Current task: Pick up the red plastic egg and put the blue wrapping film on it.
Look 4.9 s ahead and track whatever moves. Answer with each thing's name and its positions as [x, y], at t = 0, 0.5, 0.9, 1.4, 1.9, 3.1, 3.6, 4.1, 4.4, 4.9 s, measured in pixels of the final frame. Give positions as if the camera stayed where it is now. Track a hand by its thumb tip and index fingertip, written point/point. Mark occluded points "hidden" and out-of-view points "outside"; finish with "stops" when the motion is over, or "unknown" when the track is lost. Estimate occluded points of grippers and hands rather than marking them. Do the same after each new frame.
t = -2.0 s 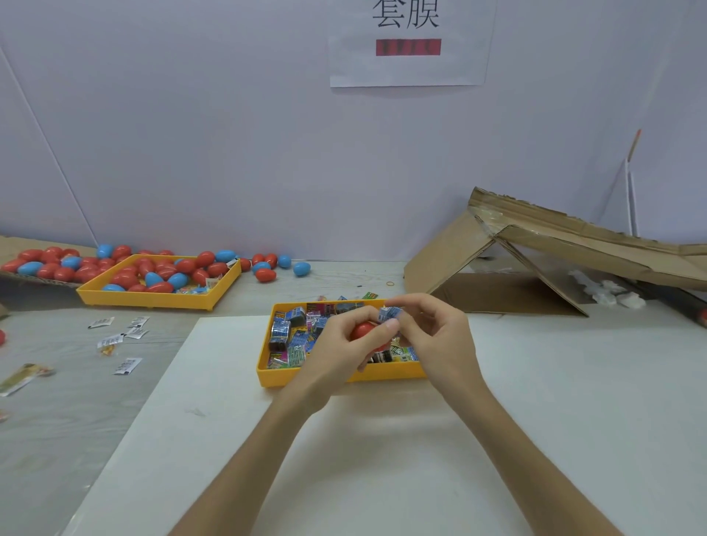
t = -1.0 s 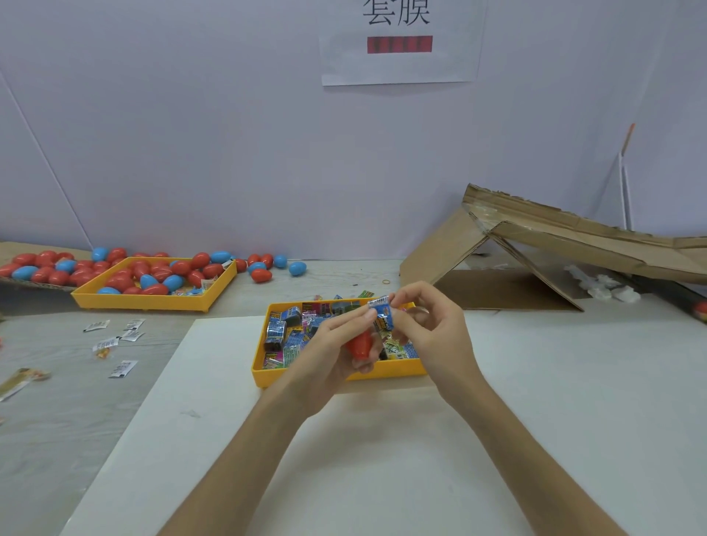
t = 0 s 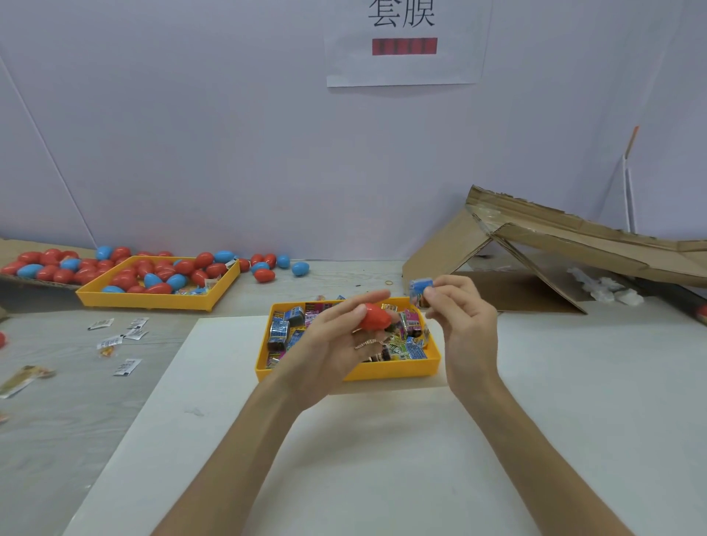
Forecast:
red plastic egg: [374, 319] [361, 326] [364, 335] [354, 331] [356, 333] [359, 309] [364, 313] [354, 313] [351, 310] [360, 315]
blue wrapping film: [421, 292] [409, 306] [389, 316] [388, 317] [385, 308] [377, 307] [381, 310] [375, 312] [376, 310] [382, 311]
left hand: [371, 307]/[395, 294] [373, 315]/[384, 318] [383, 317]/[385, 333] [378, 319]/[384, 330] [369, 305]/[380, 314] [345, 284]/[371, 299] [359, 301]/[377, 309] [370, 307]/[369, 312] [363, 305]/[368, 311] [376, 311]/[377, 309]
right hand: [425, 290]/[417, 306] [415, 289]/[407, 310] [392, 300]/[381, 323] [392, 311]/[389, 323] [394, 306]/[386, 314] [401, 321]/[383, 306] [400, 318]/[382, 306] [395, 320]/[372, 305] [415, 316]/[389, 307] [385, 312]/[396, 310]

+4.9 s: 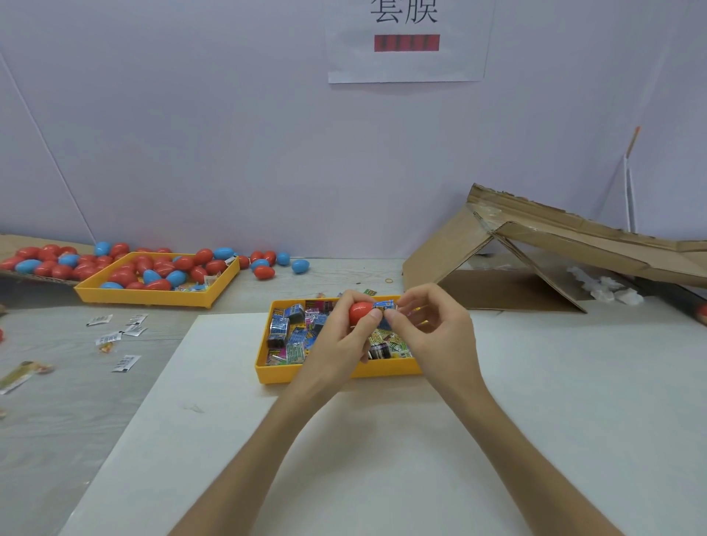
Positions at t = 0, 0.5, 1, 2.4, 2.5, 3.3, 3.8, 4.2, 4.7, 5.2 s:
red plastic egg: [361, 313] [364, 311] [364, 309] [368, 310] [368, 311] [364, 311] [375, 314] [369, 310] [363, 312] [376, 303]
blue wrapping film: [383, 308] [382, 308] [378, 306] [380, 308] [380, 308] [379, 307] [377, 312] [368, 307] [363, 306] [376, 293]
left hand: [377, 309]/[378, 307] [373, 308]/[380, 303] [373, 308]/[380, 301] [376, 308]/[388, 286] [375, 308]/[387, 285] [370, 306]/[384, 284] [365, 305]/[377, 304] [361, 295]/[379, 314] [359, 295]/[388, 309] [369, 298]/[408, 299]
right hand: [386, 310]/[397, 308] [382, 311]/[390, 308] [381, 310]/[385, 305] [386, 312]/[379, 308] [386, 311]/[379, 308] [395, 304]/[381, 302] [384, 312]/[368, 310] [379, 314]/[366, 309] [375, 315]/[382, 306] [384, 309]/[387, 293]

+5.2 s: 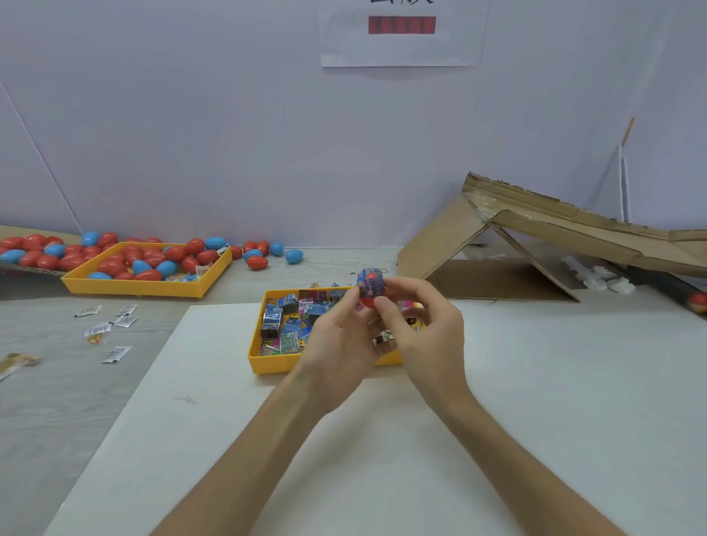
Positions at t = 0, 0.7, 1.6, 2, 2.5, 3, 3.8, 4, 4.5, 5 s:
blue wrapping film: [370, 282] [382, 286] stops
left hand: [363, 286]/[403, 287] [378, 297]/[371, 288] [376, 300]/[371, 280] [378, 296]/[372, 279] [376, 294]/[372, 276] [375, 293]/[367, 274] [376, 297]/[367, 279] stops
right hand: [379, 297]/[381, 282] [385, 290]/[392, 287] [393, 283]/[391, 286] [393, 282]/[387, 289] [386, 291]/[383, 291] [391, 289]/[382, 291] stops

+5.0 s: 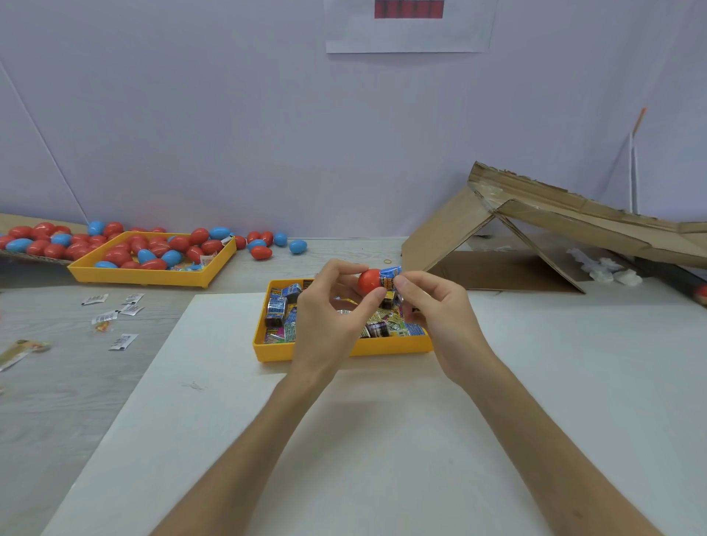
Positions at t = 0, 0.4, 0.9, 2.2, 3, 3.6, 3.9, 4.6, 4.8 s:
blue wrapping film: [390, 276] [387, 278] [393, 278] [380, 269] stops
left hand: [385, 287]/[370, 269] [380, 285]/[370, 270] [378, 285]/[379, 268] [370, 280]/[386, 268] [369, 275]/[398, 272] [374, 279]/[403, 281] [374, 280]/[403, 282] [378, 279]/[381, 263] [380, 283]/[387, 263]
right hand: [397, 277]/[386, 278] [388, 281]/[387, 283] [403, 269]/[384, 272] [389, 278]/[382, 276] [387, 292]/[396, 256] [394, 290]/[397, 270] [392, 289]/[396, 270] [385, 287]/[382, 265] [390, 282]/[389, 263]

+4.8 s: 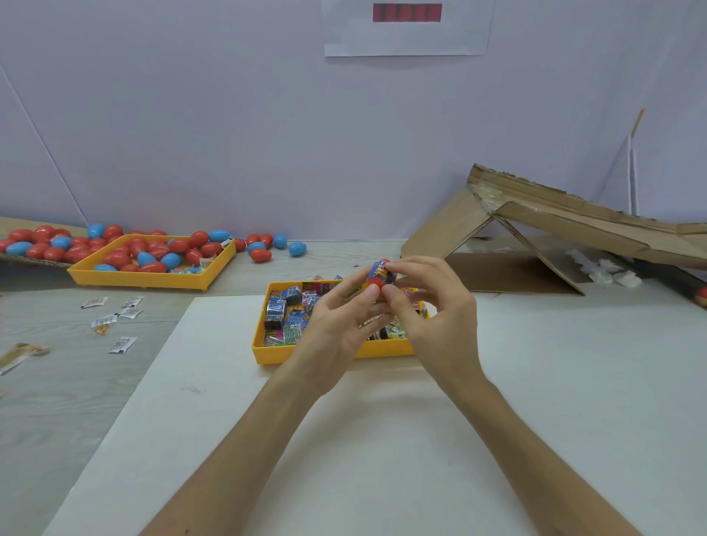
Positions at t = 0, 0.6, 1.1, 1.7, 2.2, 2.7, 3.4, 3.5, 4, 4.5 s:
red plastic egg: [377, 277] [375, 283] [372, 291] [378, 296] [367, 288] [369, 291] [378, 303] [377, 302] [379, 281] [378, 286]
blue wrapping film: [378, 272] [377, 273] [372, 283] [379, 288] [365, 280] [367, 281] [374, 295] [373, 295] [373, 281] [375, 287]
left hand: [379, 286]/[386, 266] [384, 290]/[373, 267] [387, 300]/[369, 277] [389, 306]/[376, 289] [376, 290]/[374, 260] [373, 291]/[377, 261] [386, 301]/[384, 288] [383, 300]/[380, 290] [364, 279]/[371, 278] [364, 286]/[374, 276]
right hand: [389, 285]/[387, 266] [390, 287]/[392, 280] [388, 295]/[390, 301] [394, 301]/[405, 309] [389, 288]/[388, 275] [384, 292]/[382, 286] [397, 297]/[397, 306] [394, 297]/[394, 305] [381, 292]/[381, 271] [391, 286]/[382, 278]

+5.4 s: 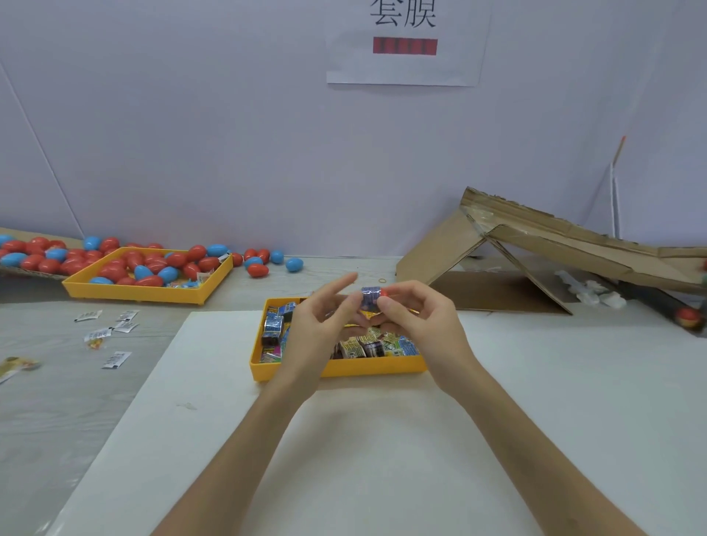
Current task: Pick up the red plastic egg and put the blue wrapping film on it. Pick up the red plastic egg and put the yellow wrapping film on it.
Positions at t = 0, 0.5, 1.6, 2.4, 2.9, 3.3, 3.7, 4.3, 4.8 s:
red plastic egg: [376, 297] [414, 211] hidden hidden hidden hidden hidden hidden hidden
blue wrapping film: [371, 298] [414, 213] hidden hidden hidden hidden hidden hidden hidden
red plastic egg: [257, 270] [257, 270] [257, 270] [253, 268] [291, 248] [358, 300] [362, 306] [340, 286] [353, 330]
yellow wrapping film: hidden hidden [376, 321] [374, 318] [377, 320] [376, 321] [375, 323] [395, 323] [375, 334]
left hand: [358, 291]/[358, 273] [289, 288]/[313, 286] [230, 271]/[231, 264] [253, 274]/[252, 258] [290, 255]/[293, 240] [362, 295]/[362, 289] [366, 302]/[367, 299] [345, 292]/[344, 266] [383, 338]/[380, 331]
right hand: [381, 298]/[379, 291] [419, 219]/[403, 221] [370, 318]/[379, 317] [380, 312]/[384, 313] [382, 315]/[383, 320] [382, 330]/[377, 331] [388, 332]/[388, 336] [403, 318]/[385, 312] [378, 336]/[381, 332]

